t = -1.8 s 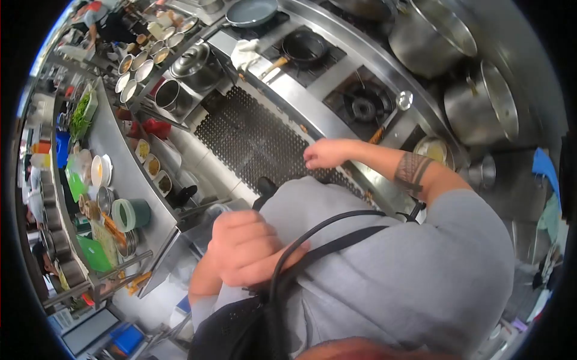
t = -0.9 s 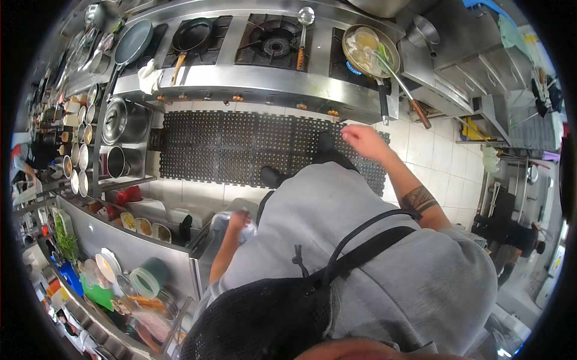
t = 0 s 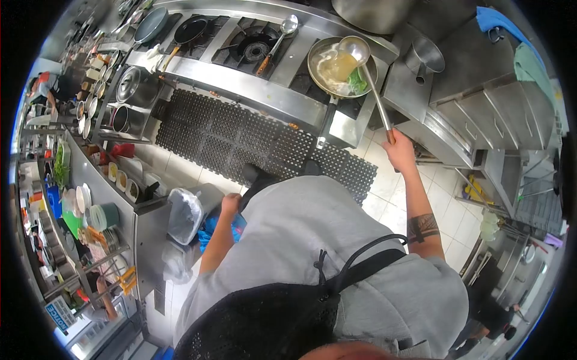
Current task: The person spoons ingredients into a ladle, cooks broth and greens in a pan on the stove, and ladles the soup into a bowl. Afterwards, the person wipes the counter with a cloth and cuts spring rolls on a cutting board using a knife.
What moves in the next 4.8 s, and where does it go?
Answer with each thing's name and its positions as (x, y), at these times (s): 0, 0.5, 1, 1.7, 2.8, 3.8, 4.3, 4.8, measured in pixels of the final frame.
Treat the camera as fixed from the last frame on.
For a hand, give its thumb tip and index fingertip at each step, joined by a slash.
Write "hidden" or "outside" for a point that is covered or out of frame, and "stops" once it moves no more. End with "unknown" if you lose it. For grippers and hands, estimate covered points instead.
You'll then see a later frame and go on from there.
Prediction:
long steel ladle with wooden handle: (371, 85) (382, 88) (363, 89) (377, 93) (379, 88) (379, 100) (337, 99) (347, 90)
left hand: (241, 195)/(241, 195) (277, 170)/(277, 168) (290, 146)/(287, 146) (267, 115)/(266, 105) (305, 180)/(303, 178) (329, 359)/(336, 354) outside outside
right hand: (384, 143)/(388, 136) (400, 135)/(400, 118) (379, 139)/(378, 128) (377, 149)/(381, 149) (393, 137)/(394, 122) (392, 142)/(391, 135) (350, 141)/(352, 138) (366, 138)/(370, 138)

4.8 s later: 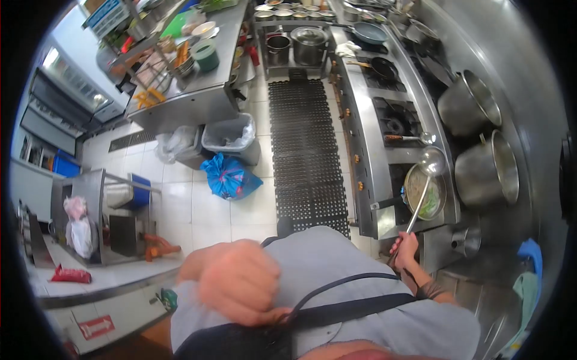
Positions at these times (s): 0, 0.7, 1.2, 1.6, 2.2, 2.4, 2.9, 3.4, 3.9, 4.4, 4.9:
long steel ladle with wooden handle: (422, 198) (430, 223) (440, 223) (431, 226) (411, 224) (413, 223) (423, 217) (426, 214) (430, 189) (427, 177) (423, 193)
white cloth: (347, 49) (347, 49) (347, 49) (347, 49) (347, 49) (347, 49) (347, 49) (347, 49) (350, 51) (343, 66) (362, 82)
left hand: (286, 303)/(264, 307) (388, 244)/(385, 242) (321, 216)/(319, 217) (322, 197)/(319, 199) (338, 165)/(334, 164) (335, 162)/(331, 162) (283, 187)/(280, 186) (304, 102)/(308, 98) (345, 55)/(350, 49) (336, 71)/(342, 63) (355, 91)/(366, 85)
right hand: (401, 233)/(403, 235) (406, 257)/(407, 256) (423, 255)/(430, 250) (417, 254)/(422, 250) (399, 254)/(405, 253) (394, 250)/(399, 251) (397, 243)/(398, 244) (394, 232)/(395, 234) (399, 194)/(401, 203) (395, 176)/(396, 185) (389, 190)/(389, 196)

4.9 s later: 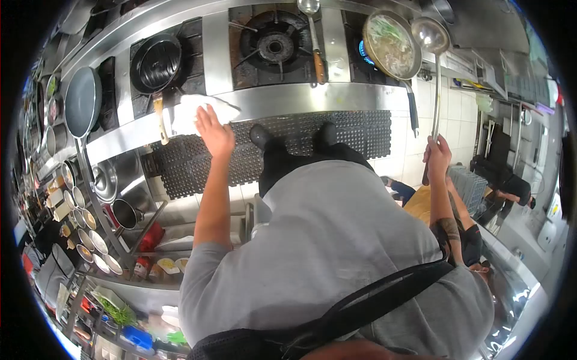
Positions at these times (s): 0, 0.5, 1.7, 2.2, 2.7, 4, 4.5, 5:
long steel ladle with wooden handle: (438, 90) (447, 82) (440, 81) (436, 68) (444, 86) (425, 85) (346, 221) (219, 297)
steel frying pan with black handle: (391, 46) (391, 46) (391, 46) (391, 46) (391, 46) (345, 86) (235, 192) (188, 269)
white cloth: (204, 113) (343, 95) (267, 98) (264, 105) stops
left hand: (225, 125)/(210, 104) (355, 115)/(354, 93) (285, 97)/(255, 91) (375, 114)/(368, 112) (421, 106)/(418, 108) (397, 161)/(387, 164) (320, 231)/(315, 231) (249, 276)/(251, 273)
right hand: (430, 138)/(430, 135) (448, 125)/(446, 121) (446, 123)/(444, 116) (450, 105)/(451, 94) (456, 106)/(453, 106) (452, 115)/(448, 97) (393, 212)/(383, 207) (225, 287)/(230, 284)

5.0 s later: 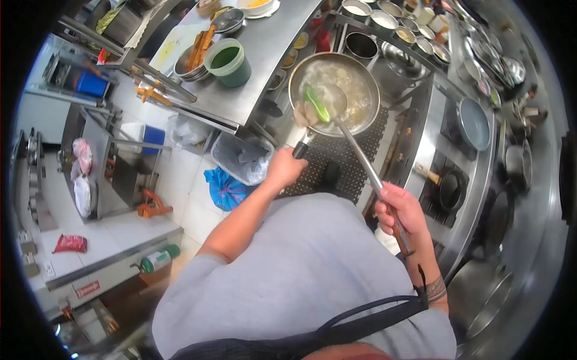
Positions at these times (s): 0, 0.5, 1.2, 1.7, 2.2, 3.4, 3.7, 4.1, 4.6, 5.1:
long steel ladle with wooden handle: (358, 153) (357, 27) outside outside outside outside outside outside outside outside
steel frying pan with black handle: (334, 94) (304, 38) (265, 10) (257, 19) (261, 32) (261, 18) (260, 18) (260, 15) (258, 16) (258, 23)
left hand: (305, 161)/(298, 160) (304, 89)/(296, 95) (297, 33)/(293, 39) (310, 26)/(310, 28) (320, 29)/(322, 36) (309, 25)/(309, 32) (309, 23)/(309, 31) (311, 21)/(310, 29) (308, 22)/(309, 29) (309, 27)/(309, 35)
right hand: (383, 188)/(378, 191) (395, 35)/(386, 41) outside outside outside outside outside outside outside outside

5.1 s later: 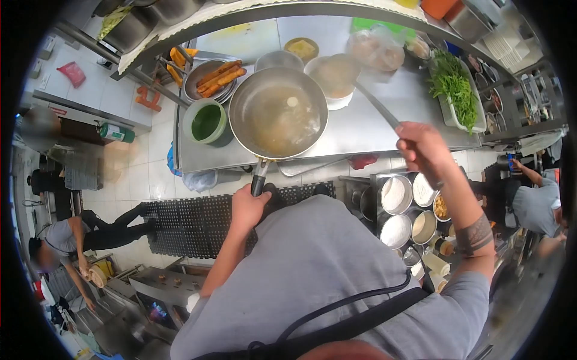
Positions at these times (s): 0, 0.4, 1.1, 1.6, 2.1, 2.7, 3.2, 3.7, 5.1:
long steel ladle with wooden handle: (374, 103) (371, 114) (349, 134) (343, 167) (324, 160) (390, 105) (375, 107) (375, 108) (391, 101)
steel frying pan with black handle: (278, 113) (276, 116) (280, 114) (285, 112) (285, 110) (280, 106) (275, 110) (276, 112) (288, 118)
left hand: (268, 192)/(259, 198) (269, 195)/(260, 200) (276, 193)/(265, 199) (282, 189)/(270, 196) (283, 189)/(273, 195) (278, 183)/(267, 193) (274, 189)/(264, 196) (275, 190)/(265, 197) (286, 195)/(276, 205)
right hand: (401, 129)/(401, 135) (385, 161)/(388, 146) (393, 191)/(390, 167) (386, 206)/(378, 206) (372, 183)/(362, 184) (438, 131)/(419, 132) (394, 135)/(393, 138) (399, 171)/(402, 147) (421, 122)/(415, 125)

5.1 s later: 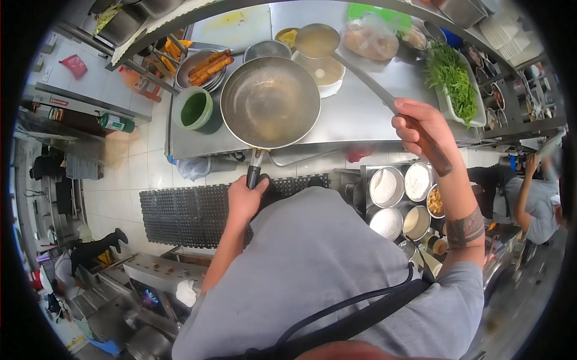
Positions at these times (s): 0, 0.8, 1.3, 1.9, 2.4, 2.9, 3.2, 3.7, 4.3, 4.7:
long steel ladle with wooden handle: (368, 81) (344, 89) (305, 126) (266, 179) (285, 145) (298, 137) (298, 135) (309, 143) (264, 249) (204, 313)
steel frying pan with black handle: (270, 103) (261, 111) (258, 118) (256, 116) (270, 102) (276, 102) (278, 106) (293, 100) (306, 214) (245, 311)
left hand: (265, 180)/(256, 190) (240, 185)/(231, 190) (221, 184)/(216, 184) (217, 186)/(210, 188) (248, 186)/(239, 191) (273, 189)/(265, 198) (272, 193)/(265, 200) (252, 179)/(244, 181) (227, 202)/(224, 198) (204, 263)/(202, 258)
right hand: (401, 103)/(395, 107) (361, 123)/(357, 124) (338, 196)/(325, 183) (285, 235)/(282, 218) (348, 124)/(337, 120) (362, 65)/(352, 73) (375, 70)/(363, 74) (329, 201)/(332, 208) (221, 275)/(230, 270) (171, 301)/(180, 302)

